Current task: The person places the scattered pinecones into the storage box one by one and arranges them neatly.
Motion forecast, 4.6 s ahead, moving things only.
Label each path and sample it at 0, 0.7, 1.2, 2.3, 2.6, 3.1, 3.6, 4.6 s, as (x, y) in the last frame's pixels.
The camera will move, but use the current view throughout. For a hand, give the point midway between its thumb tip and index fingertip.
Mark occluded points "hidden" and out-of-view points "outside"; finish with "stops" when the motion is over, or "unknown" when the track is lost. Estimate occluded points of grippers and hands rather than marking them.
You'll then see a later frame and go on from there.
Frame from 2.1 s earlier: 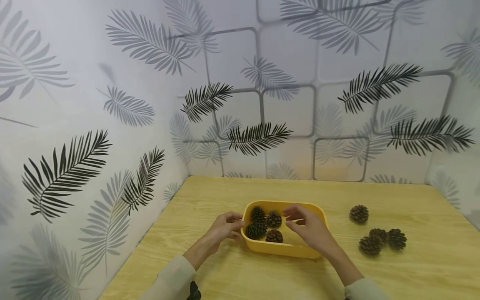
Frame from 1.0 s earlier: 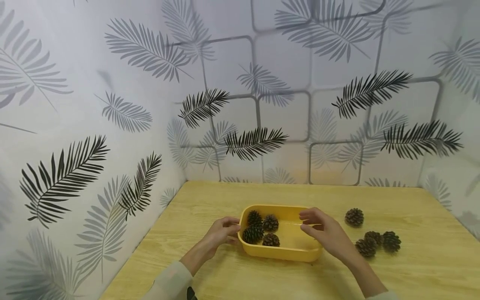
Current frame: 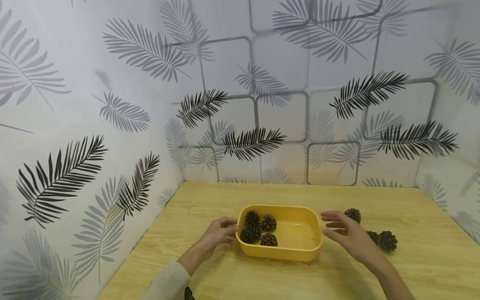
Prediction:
dark brown pinecone: (362, 247) (362, 247) (362, 247) (362, 247) (362, 247) (362, 247) (360, 249) (359, 236)
right hand: (315, 214) (330, 213) (339, 217) (355, 223) (355, 227) (350, 234) (347, 238) (345, 227)

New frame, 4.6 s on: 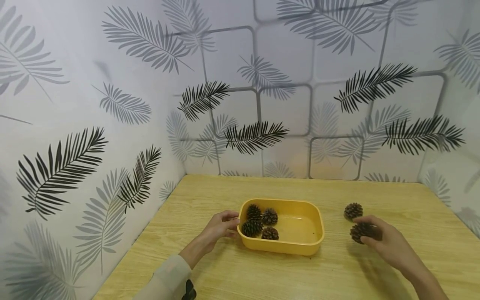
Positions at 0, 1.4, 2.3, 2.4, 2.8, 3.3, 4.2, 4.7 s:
dark brown pinecone: (361, 232) (341, 215) (324, 207) (322, 207) (313, 208) (304, 211) (295, 208) (290, 207)
right hand: (347, 223) (329, 206) (314, 200) (312, 200) (304, 201) (296, 203) (288, 200) (283, 201)

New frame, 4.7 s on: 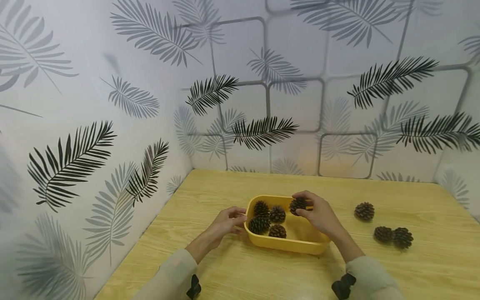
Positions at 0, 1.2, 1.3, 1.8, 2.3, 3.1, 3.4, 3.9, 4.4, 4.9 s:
dark brown pinecone: (299, 206) (295, 208) (295, 209) (294, 215) stops
right hand: (291, 199) (287, 203) (287, 204) (289, 205) (293, 204) (293, 204) (296, 199) (305, 196) (317, 194) (335, 197)

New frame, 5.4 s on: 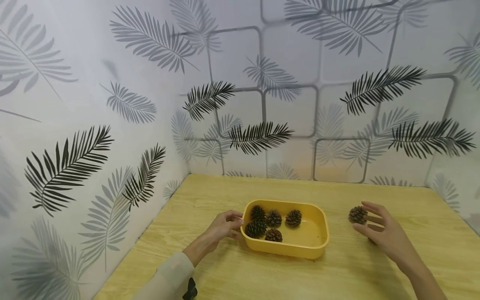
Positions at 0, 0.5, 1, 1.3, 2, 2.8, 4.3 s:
small dark brown pinecone: (373, 239) (373, 239) (373, 239) (373, 236) (370, 236) (372, 240) (358, 222)
right hand: (350, 207) (364, 211) (365, 217) (359, 223) (353, 226) (352, 232) (341, 216)

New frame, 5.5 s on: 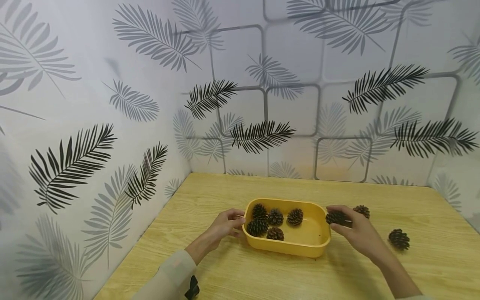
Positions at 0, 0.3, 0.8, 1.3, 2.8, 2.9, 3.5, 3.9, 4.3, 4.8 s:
small dark brown pinecone: (336, 218) (332, 219) (323, 220) (314, 223) (298, 223) (298, 226) (296, 233) (296, 237) stops
right hand: (321, 211) (318, 211) (309, 213) (301, 216) (287, 218) (286, 222) (286, 229) (285, 228) (284, 221) (287, 217)

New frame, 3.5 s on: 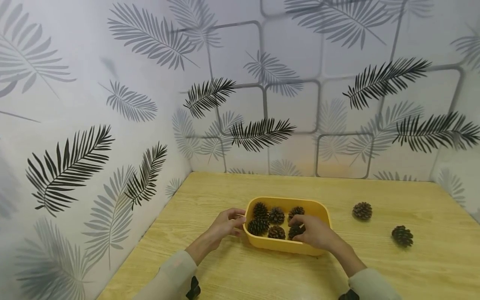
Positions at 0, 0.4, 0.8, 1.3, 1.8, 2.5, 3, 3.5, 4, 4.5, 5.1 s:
right hand: (287, 227) (286, 226) (285, 220) (288, 215) (291, 212) (305, 208) (317, 208) (330, 207) (348, 208) (368, 208) (383, 209)

